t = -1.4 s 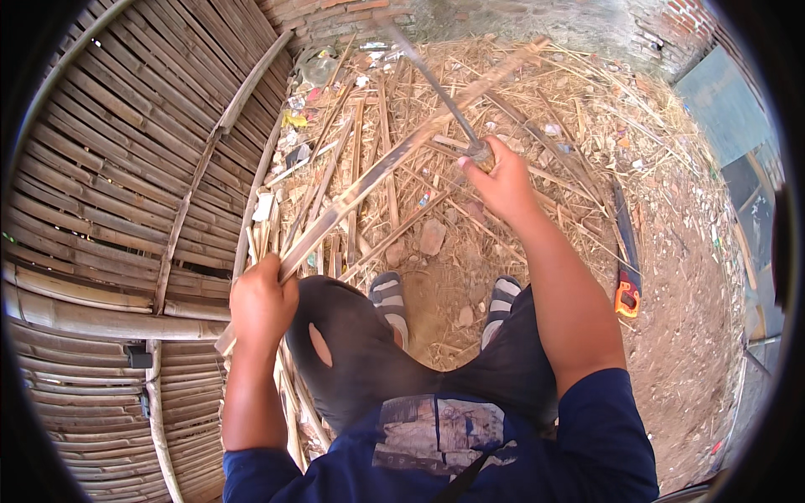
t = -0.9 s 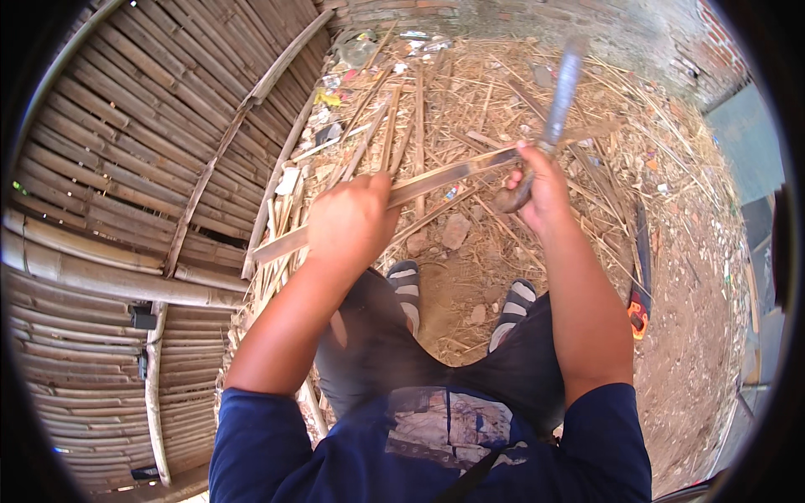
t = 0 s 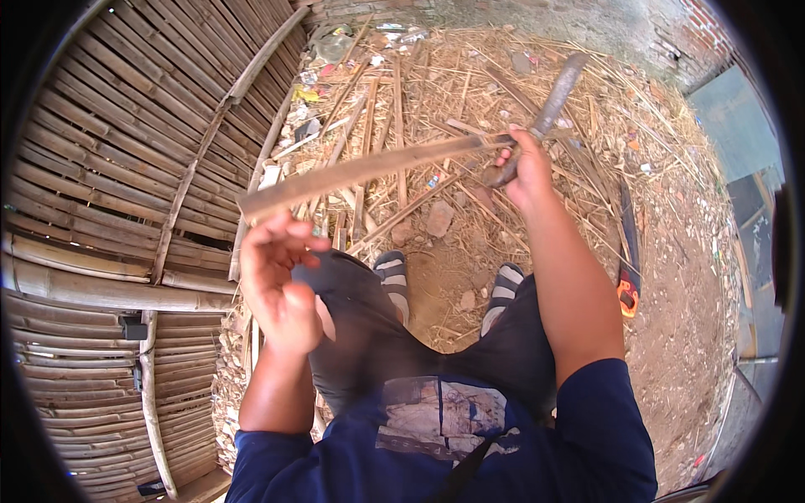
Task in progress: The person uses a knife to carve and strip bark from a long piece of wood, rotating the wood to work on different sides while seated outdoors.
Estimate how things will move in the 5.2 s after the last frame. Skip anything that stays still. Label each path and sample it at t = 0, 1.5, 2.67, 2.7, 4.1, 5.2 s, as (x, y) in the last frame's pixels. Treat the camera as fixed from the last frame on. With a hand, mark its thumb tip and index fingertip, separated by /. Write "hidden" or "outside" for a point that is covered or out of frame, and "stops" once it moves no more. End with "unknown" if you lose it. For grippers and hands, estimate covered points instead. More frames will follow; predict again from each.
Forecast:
long machete knife: (543, 121) (483, 117) (403, 121) (403, 121) (390, 154) (398, 172)
bamboo strip with dark patch: (409, 157) (319, 125) (315, 135) (313, 135) (314, 141) (323, 148)
left hand: (299, 293)/(284, 217) (184, 77)/(211, 64) (151, 136)/(212, 107) (154, 134)/(214, 106) (167, 130)/(215, 114) (164, 122)/(208, 120)
right hand: (511, 127)/(512, 132) (476, 139)/(487, 151) (424, 174)/(437, 170) (424, 174)/(437, 170) (404, 207)/(413, 197) (409, 217)/(419, 206)

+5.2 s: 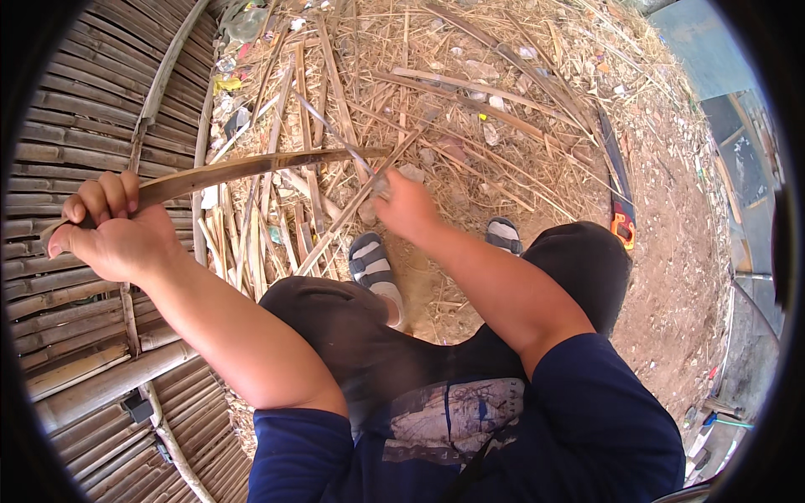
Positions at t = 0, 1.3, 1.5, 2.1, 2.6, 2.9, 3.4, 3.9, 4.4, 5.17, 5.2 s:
long machete knife: (350, 150) (297, 174) (368, 170) (381, 173) (376, 176) (377, 176) (358, 176) (327, 177) (299, 180) (359, 177) (358, 174)
left hand: (38, 250)/(85, 204) (38, 250)/(83, 208) (43, 242)/(89, 210) (46, 238)/(89, 215) (56, 248)/(91, 217) (54, 248)/(87, 218) (56, 238)/(88, 215) (57, 251)/(88, 223) (62, 262)/(90, 228) (60, 276)/(81, 228) (60, 278)/(81, 229)
right hand: (376, 201)/(384, 184) (353, 213)/(357, 194) (394, 216)/(400, 199) (406, 211)/(407, 199) (400, 218)/(405, 206) (400, 220)/(410, 209) (389, 217)/(391, 198) (371, 218)/(376, 202) (352, 221)/(355, 203) (375, 223)/(383, 208) (378, 221)/(387, 207)

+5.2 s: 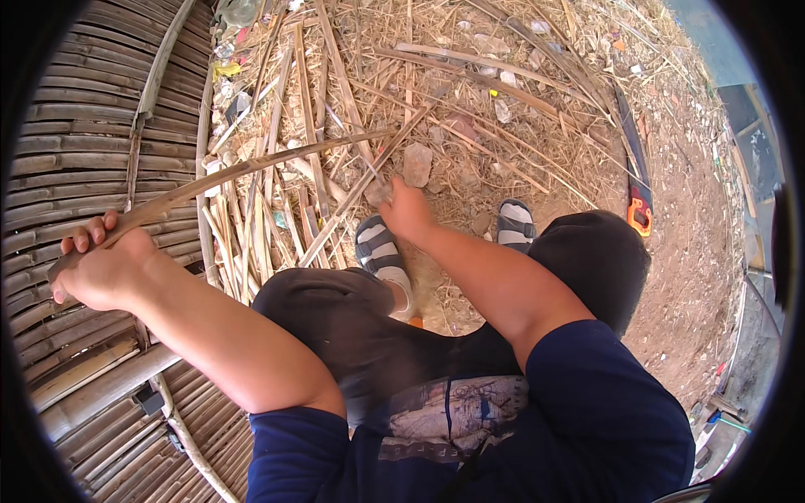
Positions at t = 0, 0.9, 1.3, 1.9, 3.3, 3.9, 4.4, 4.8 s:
long machete knife: (361, 156) (361, 165) (317, 157) (306, 158) (363, 158) (399, 162) (336, 155) (330, 160)
bamboo strip with dark patch: (237, 171) (241, 187) (235, 176) (237, 173) (240, 175) (241, 171) (231, 182) (237, 172)
left hand: (59, 291)/(73, 241) (59, 304)/(82, 239) (61, 316)/(80, 252) (64, 320)/(82, 252) (58, 310)/(81, 243) (57, 314)/(74, 234) (42, 330)/(52, 273) (55, 310)/(71, 240)
right hand: (384, 205)/(392, 189) (389, 210)/(397, 194) (363, 205)/(367, 185) (363, 198)/(363, 172) (393, 204)/(400, 188) (412, 202)/(420, 189) (376, 206)/(382, 188) (374, 204)/(380, 184)

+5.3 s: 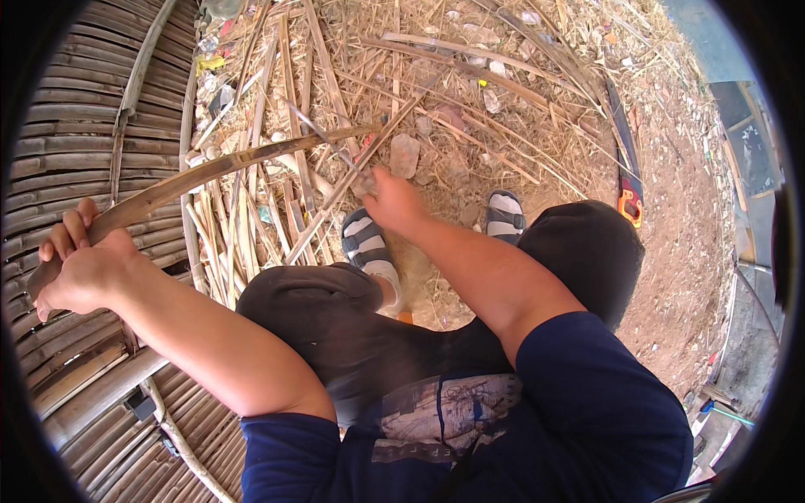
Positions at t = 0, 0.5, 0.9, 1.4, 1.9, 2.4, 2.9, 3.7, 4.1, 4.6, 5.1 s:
long machete knife: (335, 147) (366, 155) (324, 148) (340, 154) (370, 158) (374, 160) (375, 159) (381, 156) (380, 156) (394, 157) (397, 157)
right hand: (368, 197)/(376, 180) (385, 199)/(394, 186) (358, 198)/(365, 177) (364, 201)/(372, 183) (386, 199)/(392, 184) (396, 202)/(404, 187) (396, 202)/(403, 189) (401, 204)/(413, 191) (399, 202)/(410, 192) (407, 201)/(419, 189) (413, 205)/(426, 195)

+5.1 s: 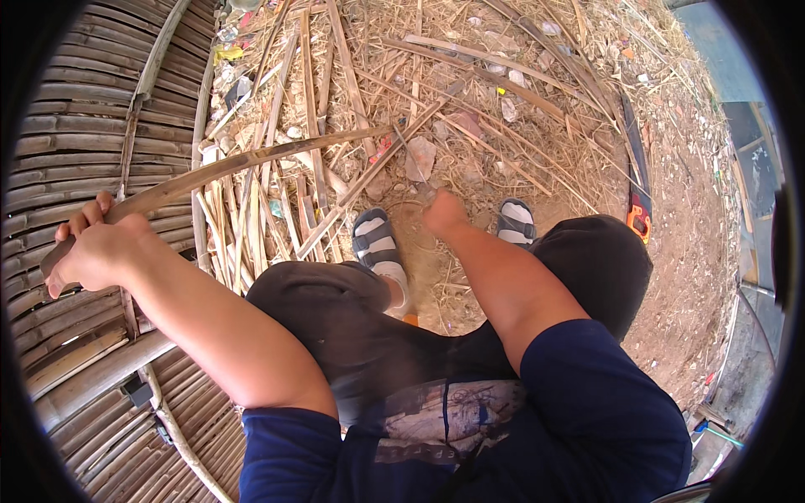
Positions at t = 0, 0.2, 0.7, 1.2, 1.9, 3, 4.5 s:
long machete knife: (413, 161) (413, 161) (442, 142) (506, 28) (596, 45) (596, 51) (602, 53)
bamboo strip with dark patch: (234, 163) (227, 166) (179, 185) (194, 143) (364, 60) (381, 62) (239, 108)
left hand: (56, 300)/(72, 227) (55, 303)/(70, 226) (60, 400)/(43, 327) (73, 379)/(57, 314) (94, 249)/(92, 215) (118, 208)/(119, 180) (69, 292)/(89, 232)
right hand: (426, 209)/(439, 200) (426, 208)/(438, 200) (425, 173)/(430, 177) (472, 76)/(492, 74) (552, 69)/(561, 68) (558, 56)/(557, 62) (566, 59)/(566, 61)

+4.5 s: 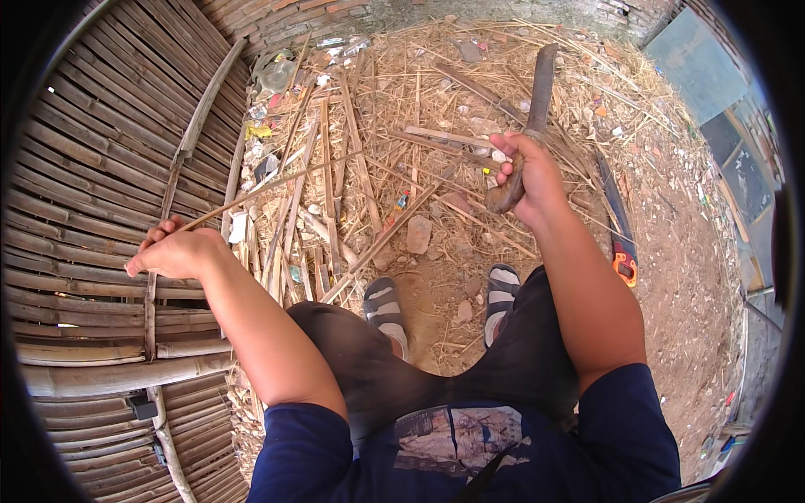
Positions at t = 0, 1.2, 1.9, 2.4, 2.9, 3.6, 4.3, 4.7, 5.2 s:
long machete knife: (537, 123) (534, 122) (546, 129) (526, 130) (484, 130) (464, 133) (433, 134) (510, 138) (526, 137)
bamboo strip with dark patch: (279, 181) (298, 189) stops
pale bamboo strip: hidden hidden hidden (285, 315) (285, 315) (277, 269) (347, 228) (393, 235) (390, 249)
left hand: (126, 278)/(155, 242) (165, 209)/(152, 231) (283, 303)/(269, 298) (327, 361)/(323, 356) (331, 368)/(330, 363) (281, 342)/(276, 340) (308, 332)/(301, 314) (305, 338)/(284, 319) (308, 405)/(338, 423)
right hand: (508, 136)/(513, 138) (508, 136)/(512, 138) (527, 147)/(528, 146) (507, 147)/(512, 148) (467, 150)/(474, 152) (446, 163)/(454, 161) (413, 188)/(410, 173) (480, 169)/(479, 162) (497, 163)/(496, 159)

